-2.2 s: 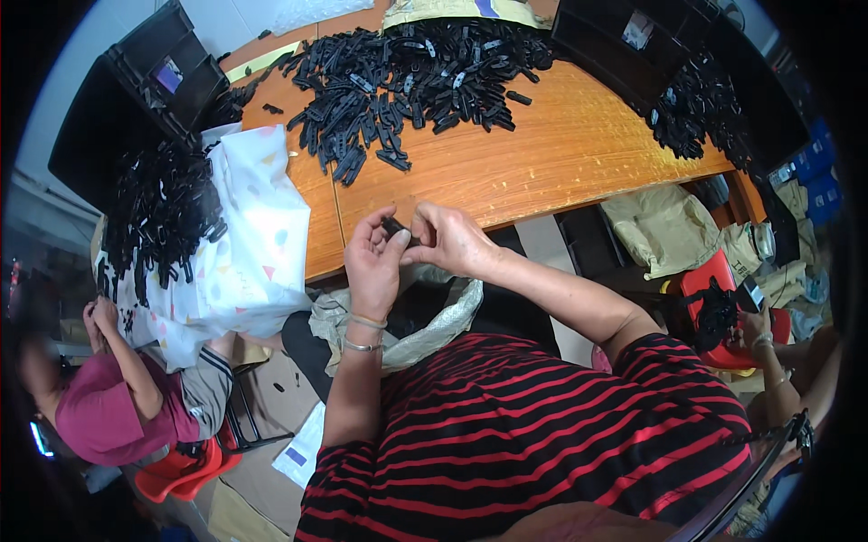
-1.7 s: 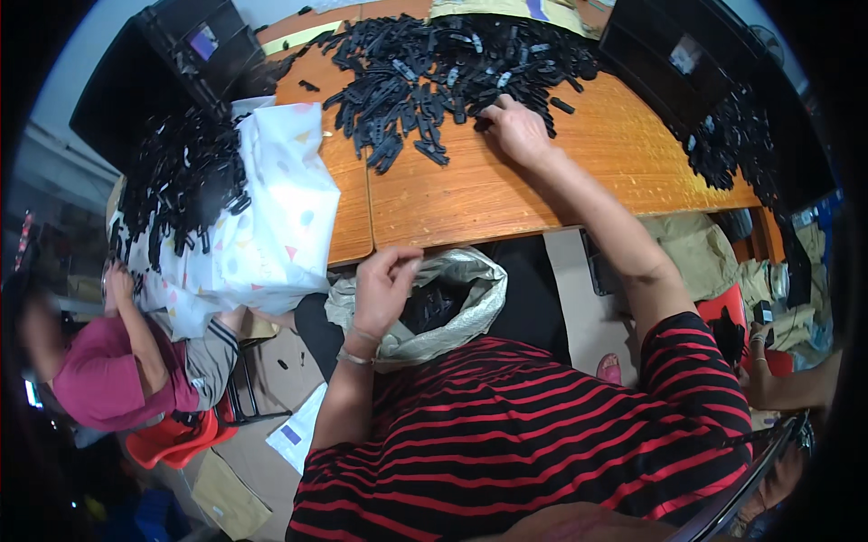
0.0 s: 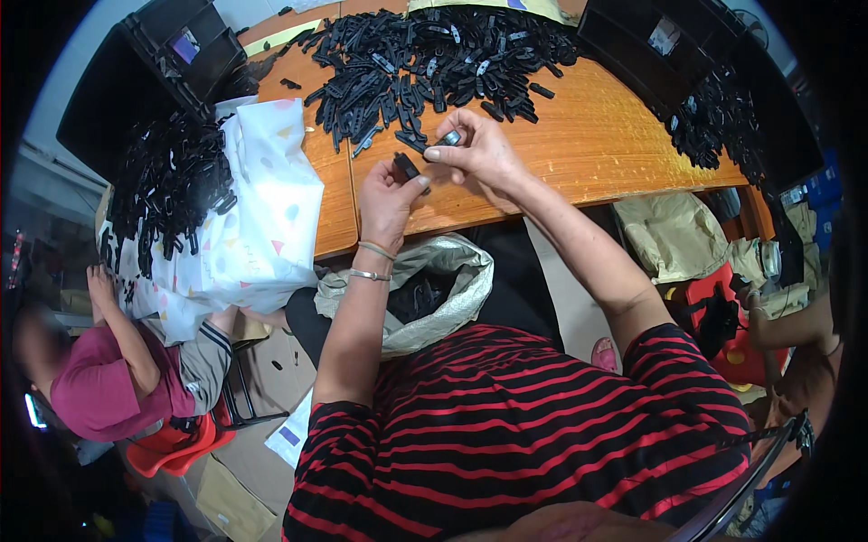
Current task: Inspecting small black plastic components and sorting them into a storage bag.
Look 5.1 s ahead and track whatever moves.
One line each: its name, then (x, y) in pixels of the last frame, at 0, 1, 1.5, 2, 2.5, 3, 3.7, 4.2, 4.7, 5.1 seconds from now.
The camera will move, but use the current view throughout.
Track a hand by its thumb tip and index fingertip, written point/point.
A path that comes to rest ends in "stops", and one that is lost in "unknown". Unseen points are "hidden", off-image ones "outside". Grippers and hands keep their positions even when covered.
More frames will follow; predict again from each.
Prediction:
black plastic clip part: (410, 171) (399, 174) (404, 179) (405, 184) (407, 184) (404, 216) hidden hidden hidden hidden
black plastic clip part: (448, 141) (441, 172) (423, 177) (420, 182) (421, 182) (420, 220) hidden hidden hidden hidden
black plastic clip part: hidden (460, 146) (460, 146) (460, 146) (460, 146) (460, 146) (459, 149) (455, 153) (426, 168) (423, 169)
black plastic clip part: (411, 141) (411, 141) (411, 141) (411, 141) (411, 141) (411, 141) (415, 144) (404, 159) (404, 169) (403, 172)
left hand: (424, 172)/(411, 166) (404, 181)/(398, 163) (413, 187)/(409, 168) (424, 193)/(411, 169) (422, 193)/(408, 169) (417, 213)/(416, 209) (409, 148)/(411, 133) (406, 165)/(404, 153) (412, 174)/(414, 155) (417, 175)/(410, 154)
right hand: (430, 153)/(441, 140) (445, 183)/(442, 173) (427, 185)/(419, 166) (427, 192)/(422, 163) (417, 197)/(422, 171) (416, 243)/(430, 217) (465, 154)/(457, 141) (462, 165)/(462, 150) (431, 172)/(423, 154) (425, 180)/(424, 157)

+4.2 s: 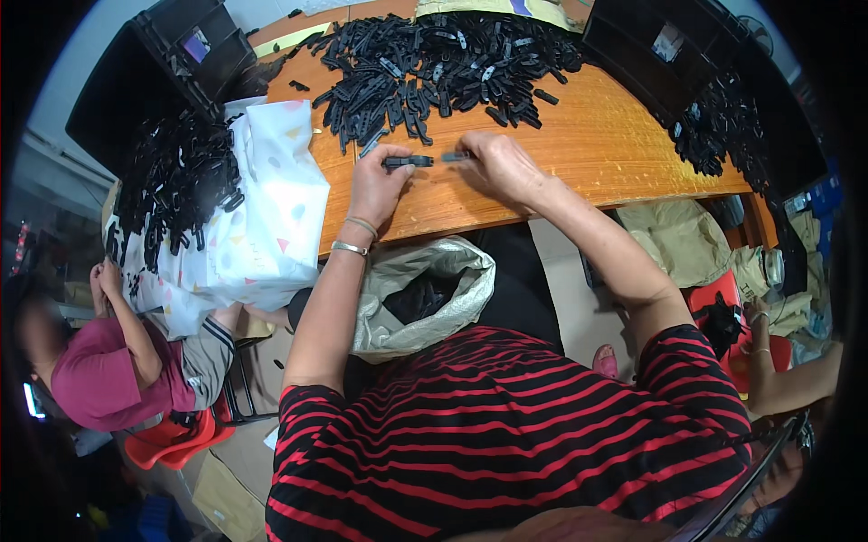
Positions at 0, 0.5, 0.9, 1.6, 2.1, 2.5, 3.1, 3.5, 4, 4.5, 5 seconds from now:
black plastic clip part: (457, 156) (428, 169) (425, 170) (430, 180) hidden hidden hidden hidden hidden hidden hidden
black plastic clip part: (408, 161) (407, 171) (406, 174) (409, 183) hidden hidden hidden hidden hidden hidden hidden
black plastic clip part: hidden hidden hidden (497, 115) (491, 112) (468, 134) (427, 156) (417, 166) (413, 173) (410, 196) hidden
black plastic clip part: hidden hidden hidden hidden hidden (376, 139) (409, 165) (397, 173) (395, 179) (392, 197) hidden
left hand: (411, 168)/(409, 156) (416, 177)/(419, 158) (421, 178)/(415, 157) (418, 192)/(413, 176) (406, 240)/(403, 228) (377, 147)/(370, 138) (398, 173)/(399, 161) (409, 179)/(405, 159) (409, 186)/(399, 163) (405, 203)/(399, 185) (408, 147)/(413, 137)
right hand: (466, 169)/(466, 154) (435, 174)/(427, 156) (429, 183)/(428, 160) (421, 201)/(435, 180) (491, 120)/(498, 110) (481, 136)/(480, 127) (438, 162)/(436, 147) (427, 172)/(422, 153) (418, 193)/(420, 168) (414, 209)/(417, 187) (441, 112)/(455, 105)

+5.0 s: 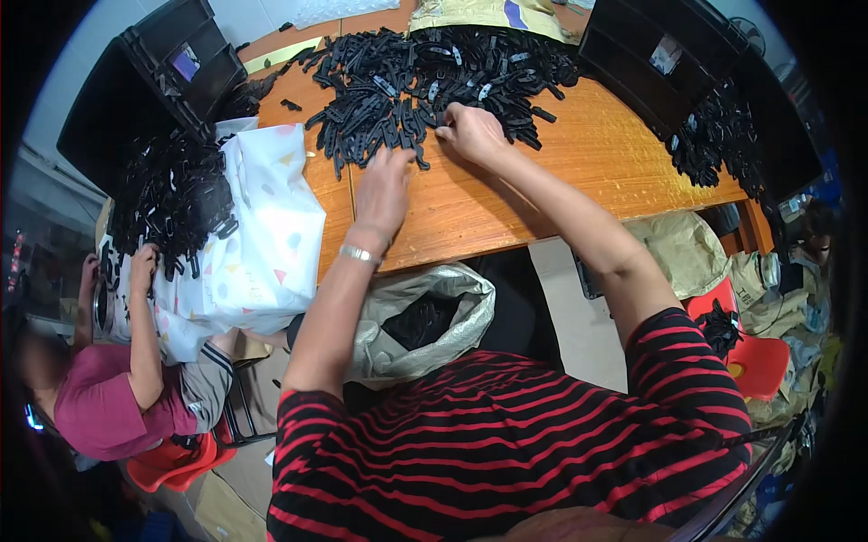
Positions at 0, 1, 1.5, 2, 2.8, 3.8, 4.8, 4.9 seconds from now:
black plastic clip part: hidden (452, 147) (420, 174) (415, 184) hidden hidden hidden hidden
black plastic clip part: hidden hidden (463, 148) (463, 148) (463, 148) (465, 175) (431, 188) (429, 190)
black plastic clip part: hidden (422, 154) (422, 154) (422, 154) (422, 154) (427, 174) (410, 188) (409, 190)
left hand: (405, 173)/(410, 162) (414, 175)/(407, 165) (417, 185)/(407, 161) (424, 193)/(409, 164) (424, 269)/(419, 267) (426, 179)/(419, 165) (414, 191)/(411, 168) (413, 193)/(409, 170)
right hand: (437, 133)/(451, 126) (457, 156)/(465, 146) (426, 186)/(431, 174) (424, 191)/(431, 175) (435, 284)/(448, 272) (469, 177)/(462, 163) (431, 192)/(434, 176) (429, 195)/(431, 179)

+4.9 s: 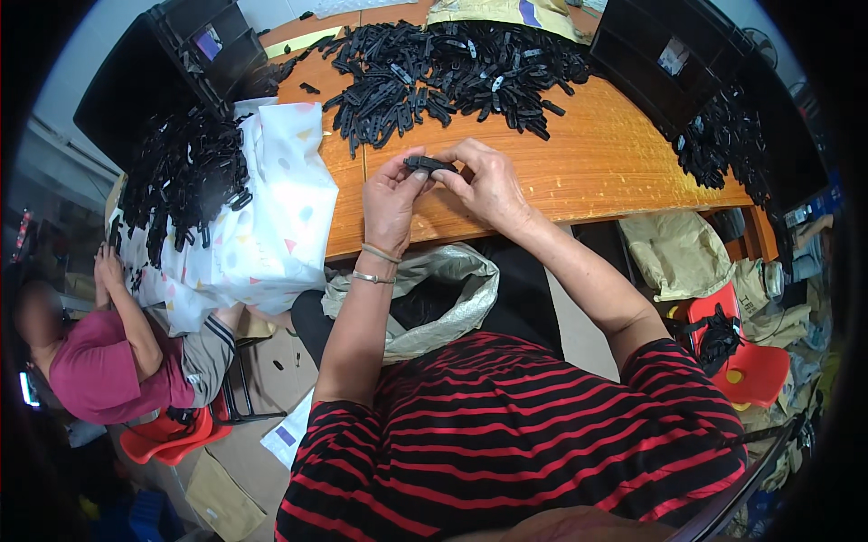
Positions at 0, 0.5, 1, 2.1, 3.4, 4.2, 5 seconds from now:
black plastic clip part: hidden hidden hidden (448, 145) (438, 169) (430, 177) (419, 170)
black plastic clip part: hidden hidden hidden (453, 133) (450, 159) (441, 167) (438, 168)
left hand: (424, 170)/(422, 149) (428, 176)/(417, 149) (415, 206)/(416, 197) (428, 144)/(428, 135) (436, 173)/(432, 159) (433, 179)/(427, 166) (432, 177)/(417, 155)
right hand: (439, 172)/(442, 158) (427, 179)/(435, 160) (420, 235)/(440, 224) (457, 136)/(460, 126) (457, 168)/(460, 165) (451, 177)/(449, 164) (441, 181)/(450, 164)

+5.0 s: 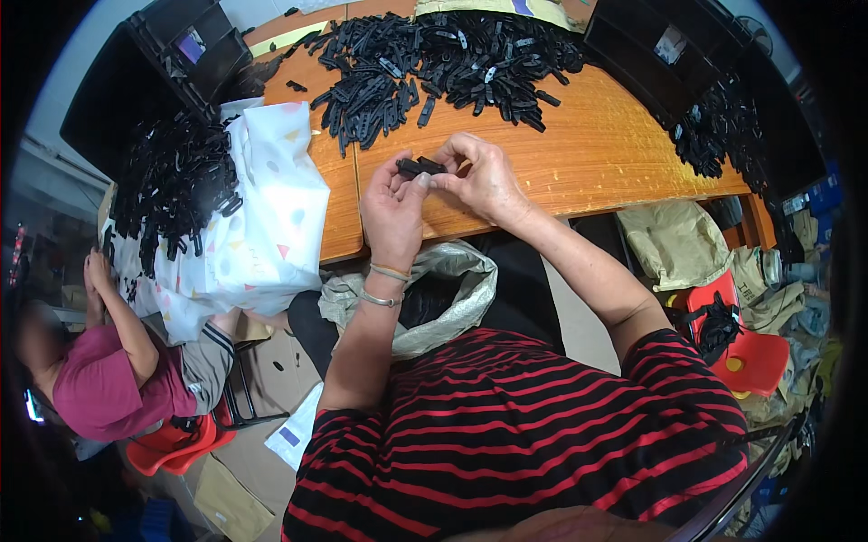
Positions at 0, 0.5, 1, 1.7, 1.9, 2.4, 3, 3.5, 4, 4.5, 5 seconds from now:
black plastic clip part: (426, 111) (426, 111) (426, 111) (426, 111) (426, 111) (426, 111) (426, 111) (433, 120) (415, 153) (404, 158) (403, 164)
black plastic clip part: hidden hidden hidden hidden hidden hidden hidden hidden (448, 131) (432, 148) (429, 156)
left hand: (425, 175)/(410, 153) (433, 174)/(413, 148) (429, 173)/(419, 154) (436, 175)/(420, 154) (438, 176)/(418, 153) (428, 181)/(416, 164) (422, 178)/(415, 165) (426, 130)/(422, 121) (406, 161)/(401, 150) (415, 159)/(410, 150) (418, 166)/(413, 151)
right hand: (435, 179)/(444, 161) (443, 174)/(453, 157) (451, 178)/(454, 162) (452, 177)/(456, 159) (441, 181)/(450, 158) (425, 196)/(437, 175) (479, 127)/(480, 119) (472, 121)/(476, 112) (467, 142)/(459, 136) (443, 152)/(438, 136) (431, 166)/(426, 150)

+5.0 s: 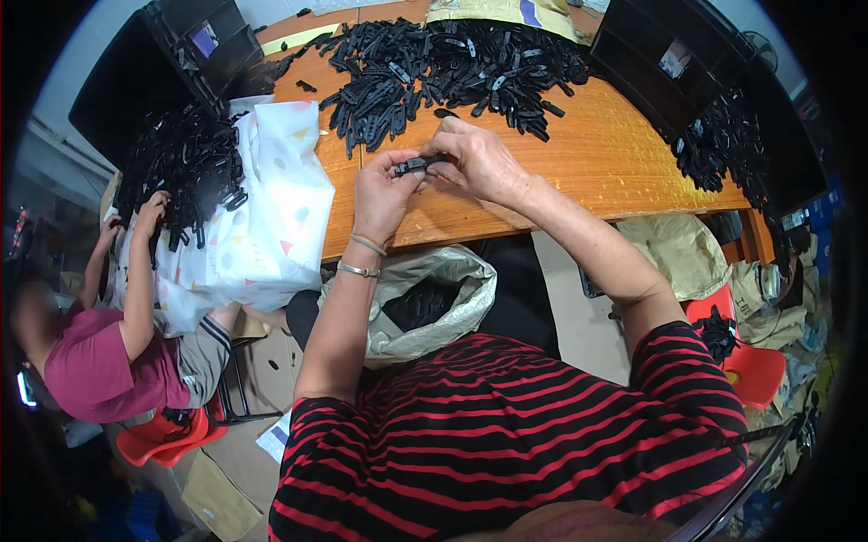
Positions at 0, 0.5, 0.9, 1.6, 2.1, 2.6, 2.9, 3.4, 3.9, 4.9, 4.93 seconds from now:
black plastic clip part: (408, 167) (415, 170) (414, 185) hidden hidden hidden hidden hidden hidden hidden hidden
black plastic clip part: (434, 160) (437, 166) (437, 184) hidden hidden hidden hidden hidden hidden hidden hidden
black plastic clip part: hidden hidden (456, 137) (457, 135) (467, 156) (432, 166) (424, 171) (422, 172) (417, 179) stops
black plastic clip part: hidden hidden hidden hidden (388, 151) (417, 163) (412, 172) (400, 180) stops
left hand: (423, 169)/(419, 155) (427, 174)/(421, 151) (428, 188)/(421, 166) (386, 162)/(378, 154) (379, 157)/(372, 152) (426, 180)/(421, 168) (426, 188)/(420, 174) (415, 187)/(409, 170) (415, 188)/(410, 168) (430, 190)/(409, 161) (430, 189)/(409, 161)
right hand: (436, 170)/(431, 154) (431, 184)/(434, 161) (430, 202)/(442, 183) (452, 146)/(461, 129) (473, 159)/(468, 150) (427, 171)/(434, 168) (430, 177)/(429, 170) (429, 177)/(424, 166) (425, 186)/(424, 173) (437, 187)/(431, 172) (438, 187)/(430, 173)

